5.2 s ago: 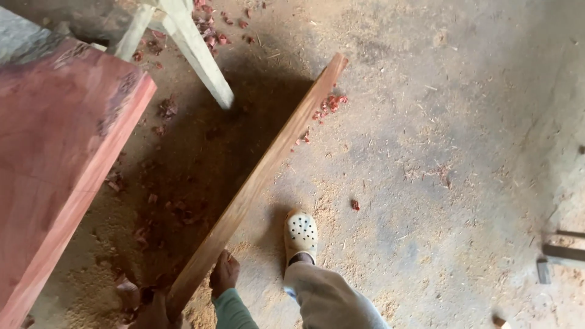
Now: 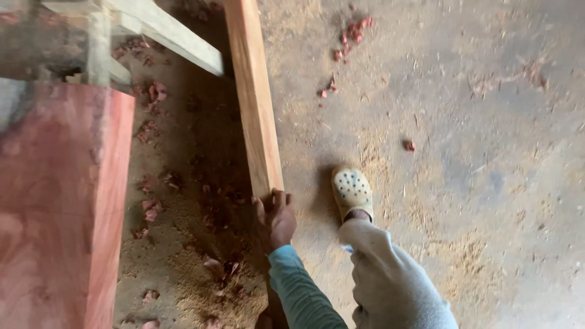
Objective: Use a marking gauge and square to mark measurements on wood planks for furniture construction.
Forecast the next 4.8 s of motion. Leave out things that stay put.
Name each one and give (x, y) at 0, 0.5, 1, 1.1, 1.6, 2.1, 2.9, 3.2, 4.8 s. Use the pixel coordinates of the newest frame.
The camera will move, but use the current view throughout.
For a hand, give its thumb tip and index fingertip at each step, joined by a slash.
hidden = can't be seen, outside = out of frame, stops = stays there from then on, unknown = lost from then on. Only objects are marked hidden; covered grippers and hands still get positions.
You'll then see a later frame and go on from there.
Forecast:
light brown wooden plank: (263, 155) (272, 145) (245, 166) (251, 181) stops
right hand: (253, 199)/(272, 190) (280, 181)/(284, 183) (223, 157)/(219, 162) (202, 168)/(205, 178) (371, 292)/(384, 285) outside outside outside outside

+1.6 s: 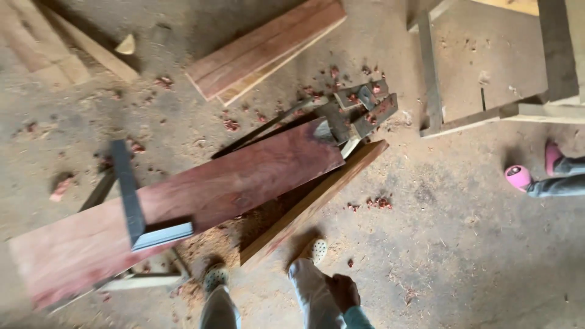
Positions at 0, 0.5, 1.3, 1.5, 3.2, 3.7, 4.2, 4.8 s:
right hand: (325, 280)/(328, 283) outside (271, 323)/outside (224, 319)/(232, 319) (42, 255)/(46, 258) (6, 148)/(15, 146) (83, 147)/(99, 146) (147, 97)/(155, 98)

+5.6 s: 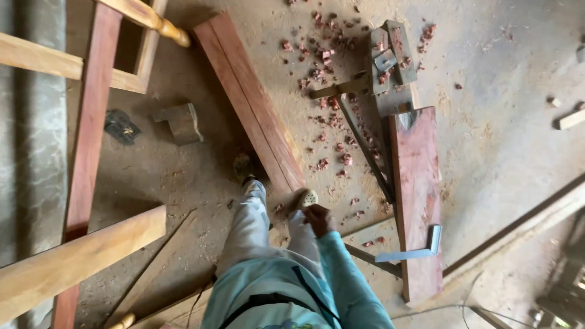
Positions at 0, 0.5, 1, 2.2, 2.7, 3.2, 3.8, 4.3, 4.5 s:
orange pencil: hidden hidden (335, 252) (375, 251) (375, 243) (375, 233) (365, 258) (314, 232) (283, 219)
right hand: (308, 215)/(306, 216) (313, 222)/(312, 225) (346, 234)/(338, 238) (376, 255)/(372, 249) (392, 248)/(379, 247) (374, 247)/(375, 235) (368, 265)/(363, 266) (312, 285)/(304, 289) (286, 291)/(281, 293)

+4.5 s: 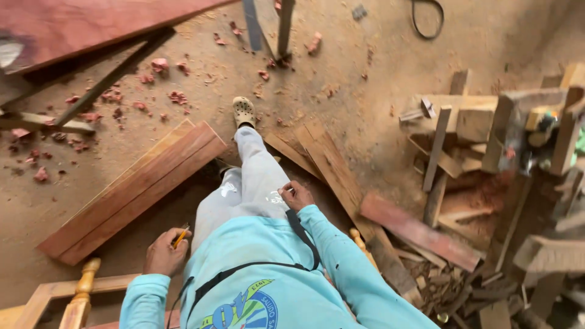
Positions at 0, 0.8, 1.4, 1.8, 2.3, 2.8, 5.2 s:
orange pencil: (180, 238) (158, 200) (178, 166) (241, 148) (308, 128) (301, 95) (469, 170)
left hand: (185, 238)/(186, 230) (185, 205)/(186, 200) (211, 164)/(211, 154) (275, 136)/(272, 124) (349, 110)/(350, 102) (328, 40)/(329, 40) unknown
right hand: (279, 192)/(285, 190) (320, 203)/(309, 185) (347, 189)/(345, 188) (354, 147)/(348, 150) (346, 108)/(338, 113) (345, 56)/(340, 56) (404, 117)/(400, 118)

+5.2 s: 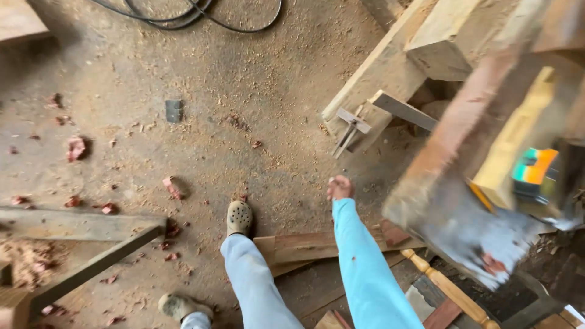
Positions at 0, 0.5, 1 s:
wooden marking gauge: (351, 126) (352, 123) (282, 186)
right hand: (336, 176)/(333, 176) (373, 113)/(376, 118) (293, 185)/(291, 181)

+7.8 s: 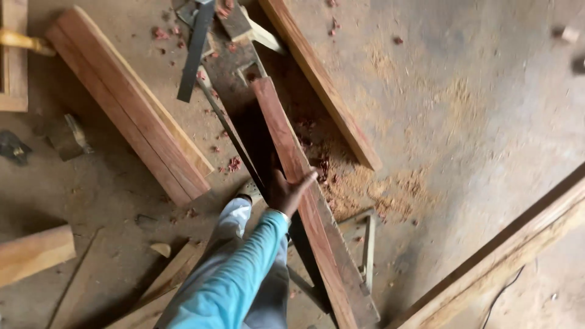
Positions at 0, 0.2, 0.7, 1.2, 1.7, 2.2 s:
wide reddish plank: (303, 201) (305, 200) (301, 190) (298, 185) (294, 175) (295, 174)
wooden marking gauge: hidden hidden (306, 118) (298, 122) (307, 130) (295, 89)
left hand: (306, 164)/(277, 151) (310, 166)/(308, 167) (307, 161)/(286, 138) (317, 168)/(285, 141) (317, 174)/(301, 149) (313, 174)/(280, 149)

